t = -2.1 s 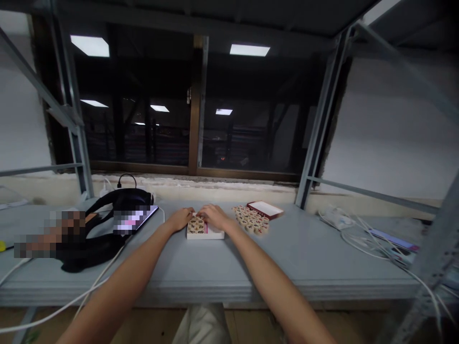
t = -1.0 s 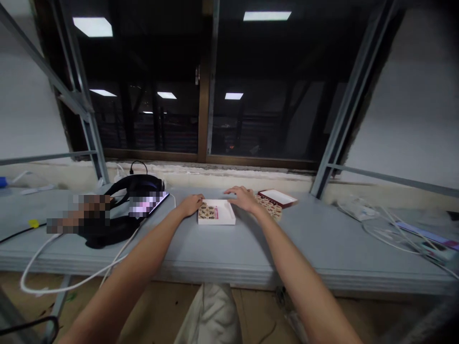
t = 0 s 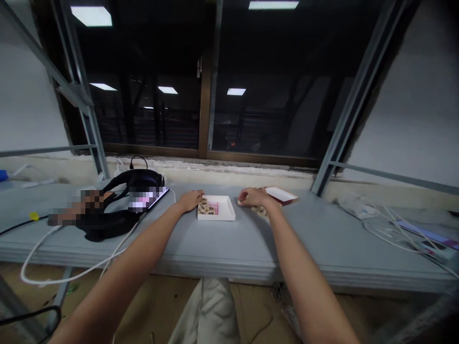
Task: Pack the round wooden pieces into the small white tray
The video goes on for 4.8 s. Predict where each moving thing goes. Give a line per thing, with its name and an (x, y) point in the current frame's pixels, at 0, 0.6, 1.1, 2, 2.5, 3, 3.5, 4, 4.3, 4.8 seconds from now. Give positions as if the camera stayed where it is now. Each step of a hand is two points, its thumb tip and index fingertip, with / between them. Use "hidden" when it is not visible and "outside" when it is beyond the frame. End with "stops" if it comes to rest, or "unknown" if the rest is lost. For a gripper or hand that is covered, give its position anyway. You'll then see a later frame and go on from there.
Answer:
round wooden chess piece: hidden hidden hidden hidden hidden (214, 213) (245, 206) hidden hidden hidden
round wooden chess piece: hidden hidden hidden hidden hidden hidden hidden (204, 206) (208, 206) (220, 201)
right hand: (242, 204)/(241, 201) (215, 212)/(208, 206) (217, 209)/(213, 205) (236, 199)/(232, 194) (223, 197)/(220, 189) (214, 215)/(212, 212) (245, 210)/(249, 205) (211, 211)/(205, 205) (209, 209)/(209, 205) (220, 204)/(217, 198)

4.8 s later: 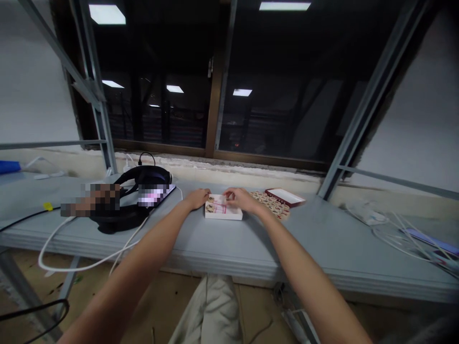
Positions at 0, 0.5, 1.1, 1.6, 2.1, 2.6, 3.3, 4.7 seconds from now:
folded white paper with pink print: (219, 207) (219, 207) (219, 207) (219, 207) (219, 207) (219, 207) (208, 210) (233, 196)
round wooden chess piece: (227, 200) (254, 208) hidden hidden hidden hidden hidden hidden
round wooden chess piece: hidden hidden (214, 200) (259, 212) hidden hidden hidden hidden
round wooden chess piece: hidden hidden hidden hidden (212, 208) (241, 194) hidden hidden
left hand: (208, 194)/(211, 197) (209, 194)/(211, 197) (210, 196)/(213, 197) (209, 196)/(212, 198) (208, 196)/(211, 197) (199, 192)/(201, 192) (206, 195)/(209, 196) (199, 193)/(200, 190)
right hand: (227, 203)/(224, 197) (256, 213)/(253, 212) (214, 203)/(214, 199) (261, 216)/(259, 211) (217, 213)/(209, 208) (240, 195)/(241, 194) (210, 210)/(207, 206) (237, 192)/(233, 184)

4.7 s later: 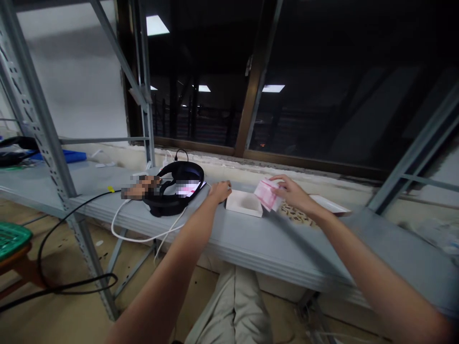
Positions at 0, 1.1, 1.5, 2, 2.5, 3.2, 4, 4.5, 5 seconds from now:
folded white paper with pink print: (268, 195) (286, 222) (253, 191) (256, 198) (256, 210) stops
left hand: (228, 189)/(229, 187) (266, 193)/(266, 191) (241, 182)/(234, 181) (237, 188)/(236, 188) (232, 190)/(226, 180) (228, 188)/(228, 188) (234, 188)/(233, 192) (240, 195)/(235, 194) (237, 196)/(234, 194)
right hand: (270, 191)/(266, 183) (282, 214)/(283, 214) (243, 190)/(244, 189) (244, 190)/(242, 184) (260, 185)/(256, 184) (271, 197)/(274, 194) (239, 196)/(238, 192) (269, 191)/(265, 190) (272, 196)/(270, 194)

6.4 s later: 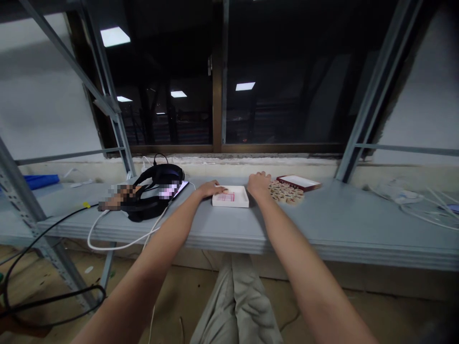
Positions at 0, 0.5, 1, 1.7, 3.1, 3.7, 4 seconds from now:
round wooden chess piece: hidden hidden (239, 180) (233, 187) (232, 191) hidden hidden
right hand: (249, 184)/(250, 181) (254, 188)/(255, 184) (241, 183)/(239, 179) (239, 186)/(233, 183) (255, 185)/(254, 183) (242, 191)/(236, 187) (240, 191)/(233, 185)

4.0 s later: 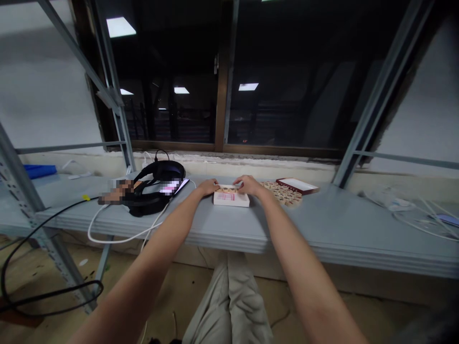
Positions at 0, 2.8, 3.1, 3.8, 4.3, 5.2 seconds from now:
round wooden chess piece: hidden hidden hidden (270, 199) (245, 191) hidden
left hand: (218, 187)/(217, 186) (225, 187)/(221, 188) (226, 189)/(223, 189) (227, 194)/(221, 189) (225, 193)/(220, 189) (224, 190)/(220, 188)
right hand: (239, 191)/(233, 185) (238, 192)/(238, 190) (239, 185)/(238, 187) (273, 201)/(272, 198) (245, 191)/(245, 190) (265, 199)/(264, 197)

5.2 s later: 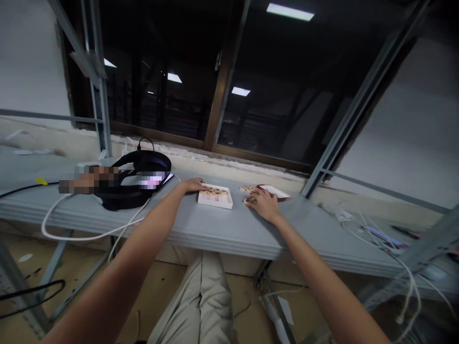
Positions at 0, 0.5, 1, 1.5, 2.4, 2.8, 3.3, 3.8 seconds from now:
round wooden chess piece: (247, 202) (226, 193) (226, 196) (226, 196) hidden hidden hidden hidden
round wooden chess piece: hidden hidden hidden (255, 205) (213, 191) hidden hidden hidden
round wooden chess piece: hidden hidden hidden hidden hidden (251, 206) (217, 194) (217, 194)
right hand: (247, 202)/(246, 200) (225, 194)/(227, 192) (250, 189)/(247, 189) (260, 209)/(254, 206) (215, 190)/(214, 192) (254, 208)/(250, 203) (221, 196)/(219, 192) (219, 193)/(215, 195)

